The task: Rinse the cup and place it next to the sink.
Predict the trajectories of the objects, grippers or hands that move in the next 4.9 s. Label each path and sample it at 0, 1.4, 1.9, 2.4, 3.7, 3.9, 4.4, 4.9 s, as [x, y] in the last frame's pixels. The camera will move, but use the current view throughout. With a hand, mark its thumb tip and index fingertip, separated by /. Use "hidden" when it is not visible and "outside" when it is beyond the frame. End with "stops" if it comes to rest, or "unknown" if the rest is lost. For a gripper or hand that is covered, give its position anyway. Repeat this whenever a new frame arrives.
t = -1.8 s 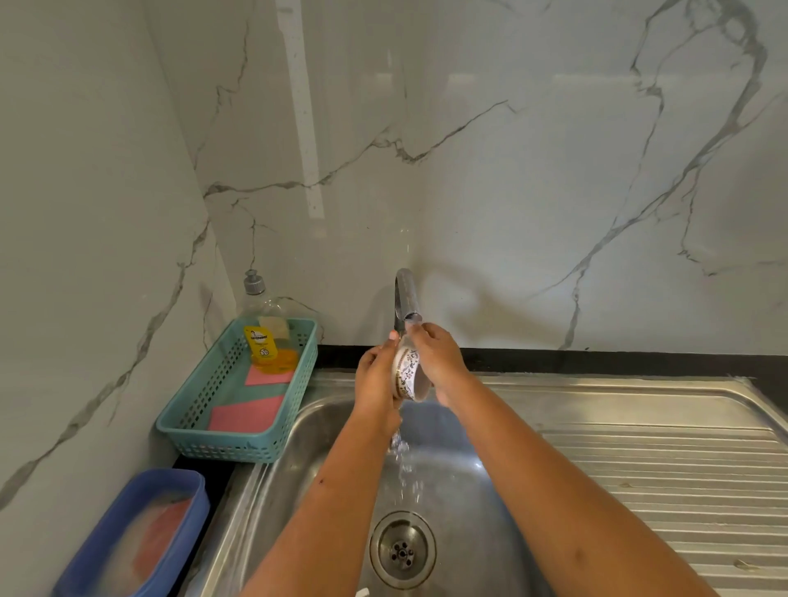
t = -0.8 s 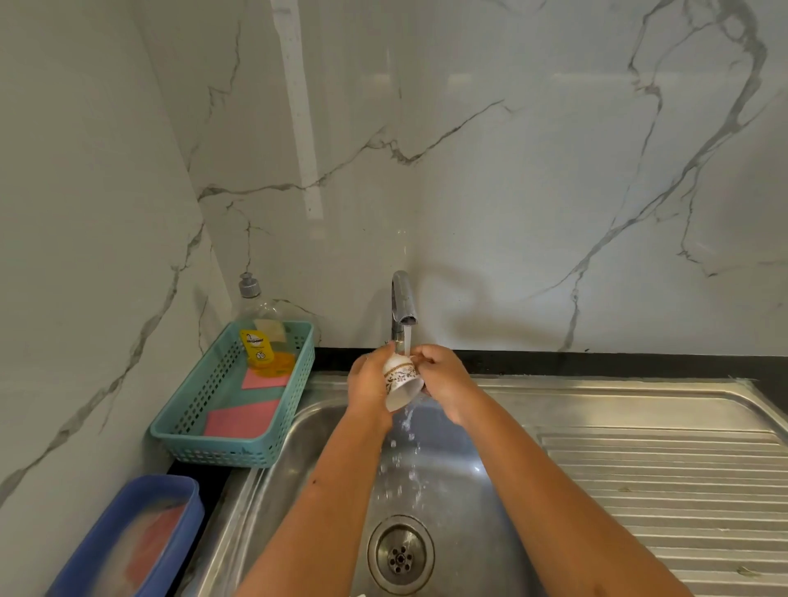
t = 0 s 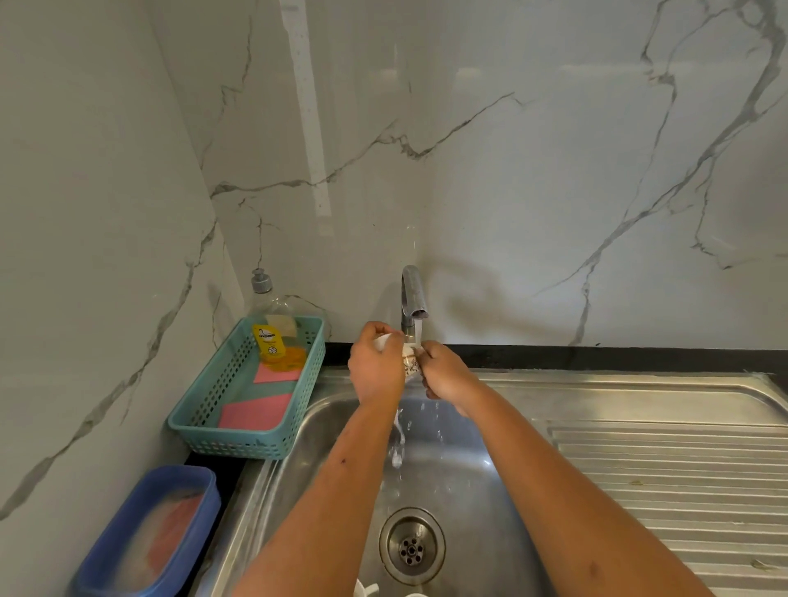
white patterned teacup: [404, 359] [417, 362] [419, 344] [426, 367] [412, 394] [409, 380] [427, 389] [425, 399]
left hand: [392, 335]/[395, 332] [412, 355]/[418, 337] [426, 345]/[417, 324] [407, 336]/[418, 339] [402, 384]/[409, 383] [397, 367]/[399, 360] [434, 346]/[433, 349] [418, 370]/[419, 374]
right hand: [420, 351]/[410, 365] [427, 356]/[433, 352] [426, 353]/[417, 369] [415, 371]/[407, 370] [415, 368]/[409, 362] [415, 373]/[416, 369] [428, 388]/[416, 402] [428, 405]/[424, 417]

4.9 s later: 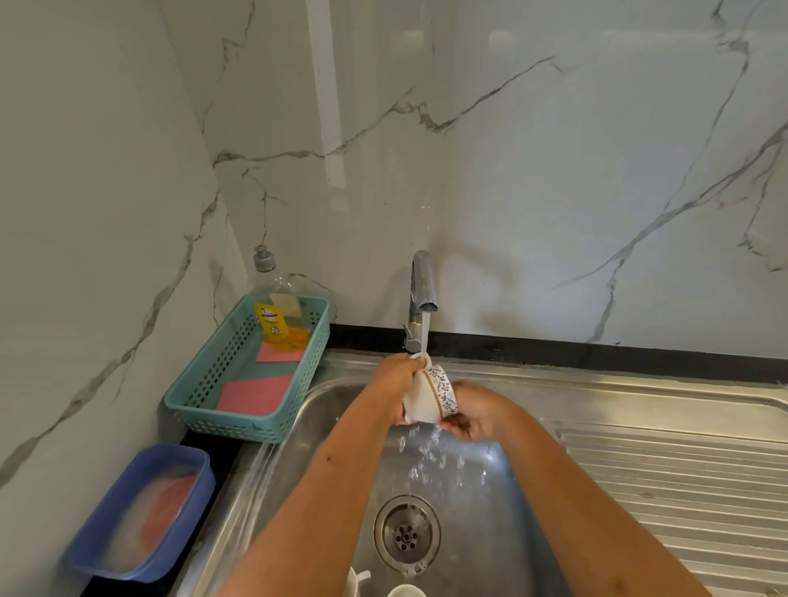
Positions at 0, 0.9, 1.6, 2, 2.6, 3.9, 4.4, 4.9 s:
white patterned teacup: [430, 394] [426, 366] [402, 354] [419, 356] [417, 393] [428, 399] [463, 461] [526, 492]
left hand: [424, 362]/[425, 367] [416, 324]/[423, 341] [383, 363]/[399, 362] [374, 360]/[384, 373] [416, 387]/[415, 378] [421, 398]/[423, 382] [431, 485]/[441, 470] [490, 497]/[493, 493]
right hand: [432, 400]/[427, 413] [441, 343]/[417, 351] [392, 359]/[393, 368] [410, 380]/[406, 358] [421, 351]/[419, 358] [431, 376]/[418, 410] [434, 430]/[453, 424] [497, 475]/[526, 443]

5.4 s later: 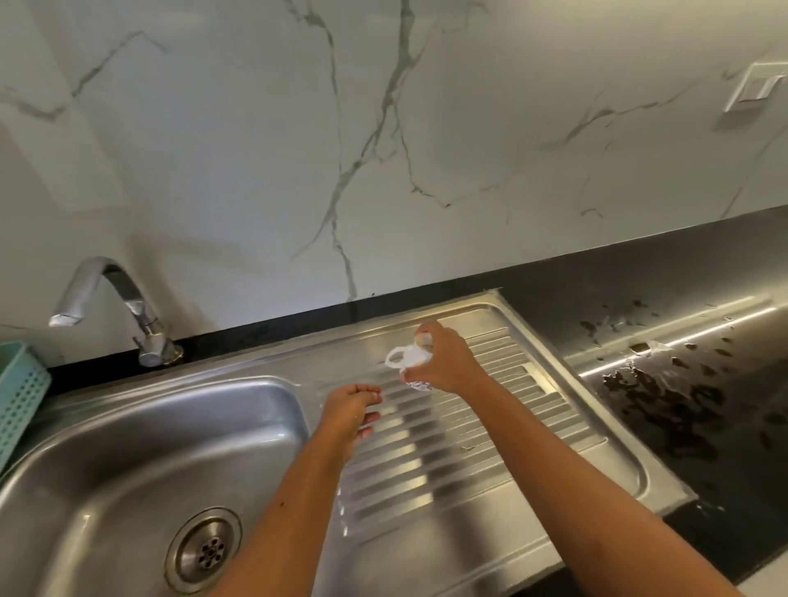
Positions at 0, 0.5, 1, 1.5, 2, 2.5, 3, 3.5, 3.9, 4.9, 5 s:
white patterned teacup: [416, 364] [470, 347] [475, 356] [474, 355] [489, 356] stops
white patterned teacup: outside outside outside outside outside outside [210, 568] [153, 456] [166, 423] [181, 420] [181, 419]
left hand: [372, 399]/[380, 394] [428, 369]/[432, 365] [448, 369]/[452, 365] [430, 374]/[433, 369] [221, 466]/[225, 457] outside outside/[80, 585] [68, 441]/[90, 451] [99, 396]/[107, 415] [119, 394]/[125, 410] [118, 394]/[128, 411]
right hand: [401, 376]/[417, 337] [467, 359]/[475, 326] [470, 368]/[478, 333] [460, 362]/[471, 319] [294, 426]/[285, 411] outside outside [70, 421]/[73, 445] [143, 345]/[158, 353] [136, 358]/[150, 352] [133, 361]/[148, 372]

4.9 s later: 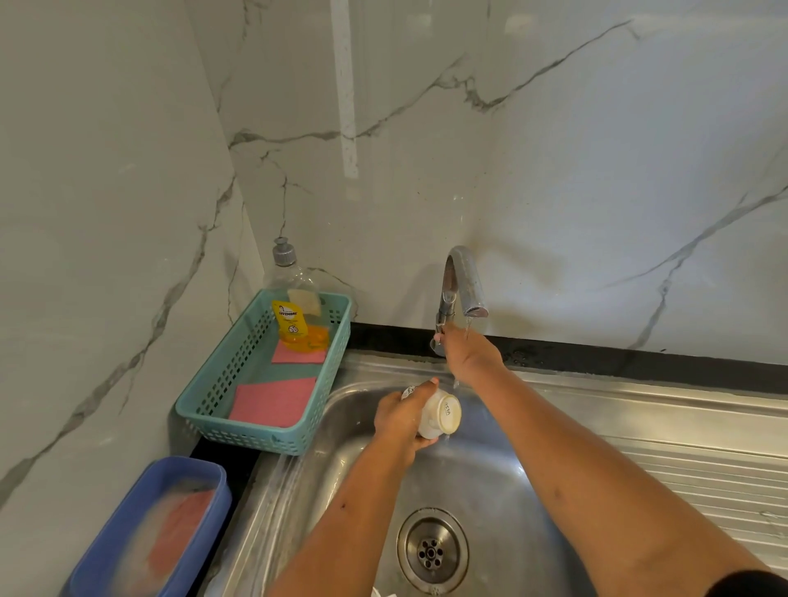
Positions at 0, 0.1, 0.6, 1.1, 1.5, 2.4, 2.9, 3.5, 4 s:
white patterned teacup: [438, 412] [437, 411] [454, 404] [458, 402] [450, 398] [436, 357] [449, 383] [454, 369] [454, 369]
left hand: [440, 382]/[428, 395] [436, 381]/[427, 396] [448, 396]/[446, 393] [445, 388]/[450, 388] [424, 357]/[442, 378] [427, 331]/[449, 354] [447, 342]/[436, 355] [451, 325]/[447, 348] [430, 324]/[441, 325]
right hand: [439, 346]/[443, 341] [436, 347]/[442, 361] [458, 373]/[448, 366] [453, 374]/[444, 360] [441, 366]/[433, 359] [445, 325]/[449, 356] [453, 374]/[446, 364] [462, 359]/[455, 369] [455, 321]/[443, 345]

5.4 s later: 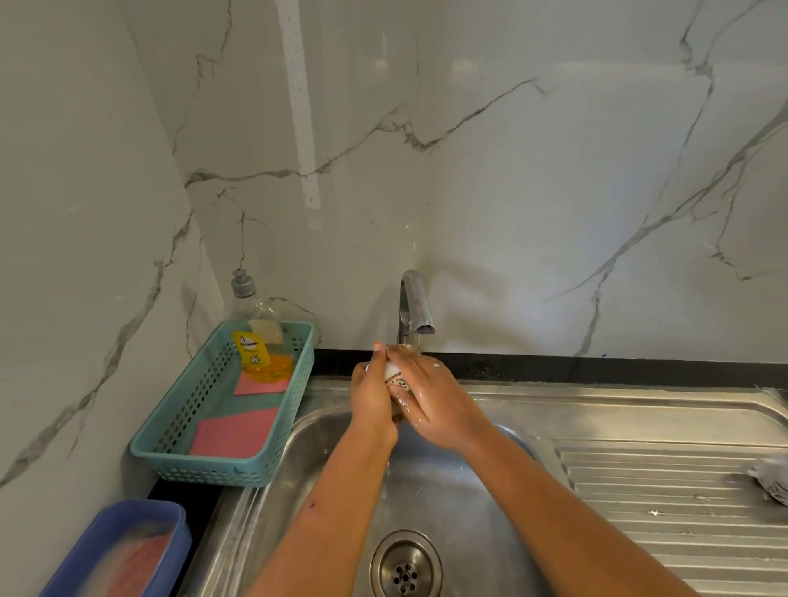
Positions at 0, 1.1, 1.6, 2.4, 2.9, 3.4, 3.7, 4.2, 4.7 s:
white patterned teacup: [395, 380] [421, 382] [421, 371] [396, 395] [391, 383] [397, 357] [396, 397] [407, 370] [399, 385]
left hand: [381, 345]/[395, 359] [404, 344]/[419, 343] [401, 340]/[418, 340] [389, 369]/[403, 371] [378, 344]/[408, 371] [401, 350]/[397, 344] [394, 394]/[403, 391] [394, 373]/[407, 351] [381, 380]/[377, 370]
right hand: [389, 383]/[381, 353] [412, 346]/[402, 347] [415, 335]/[410, 344] [416, 373]/[399, 373] [406, 404]/[408, 389] [404, 383]/[400, 384] [425, 427]/[413, 406] [408, 415]/[405, 408] [386, 424]/[381, 409]

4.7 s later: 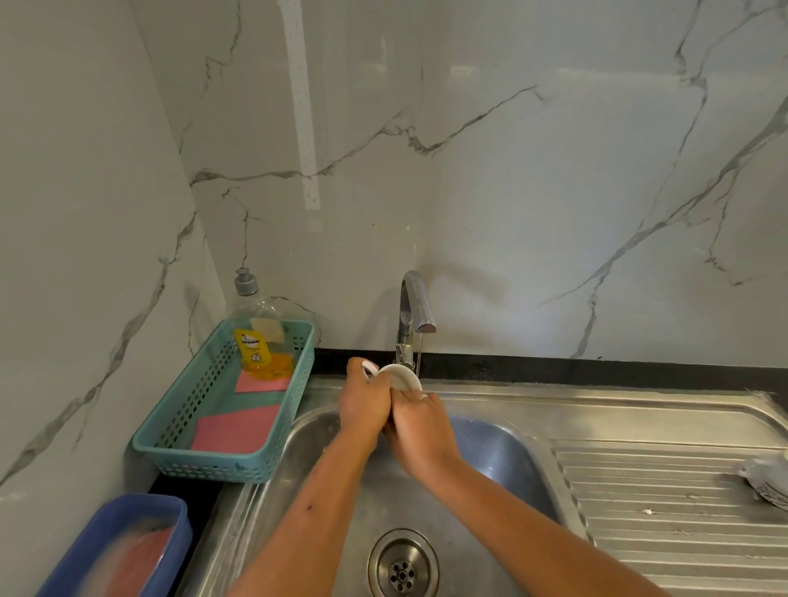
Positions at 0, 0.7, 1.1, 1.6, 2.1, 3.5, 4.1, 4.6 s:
white patterned teacup: [399, 384] [395, 396] [398, 393] [397, 397] [403, 393] [399, 411] [399, 424] [409, 418]
left hand: [382, 379]/[377, 370] [386, 390]/[405, 370] [394, 390]/[413, 373] [391, 381]/[409, 376] [393, 390]/[402, 375] [379, 397]/[397, 408] [402, 405]/[391, 401] [409, 400]/[401, 400]
right hand: [386, 423]/[381, 408] [425, 409]/[408, 412] [403, 425]/[401, 419] [412, 445]/[412, 417] [420, 429]/[413, 419] [403, 401]/[397, 401] [423, 376]/[421, 382] [402, 354]/[412, 355]

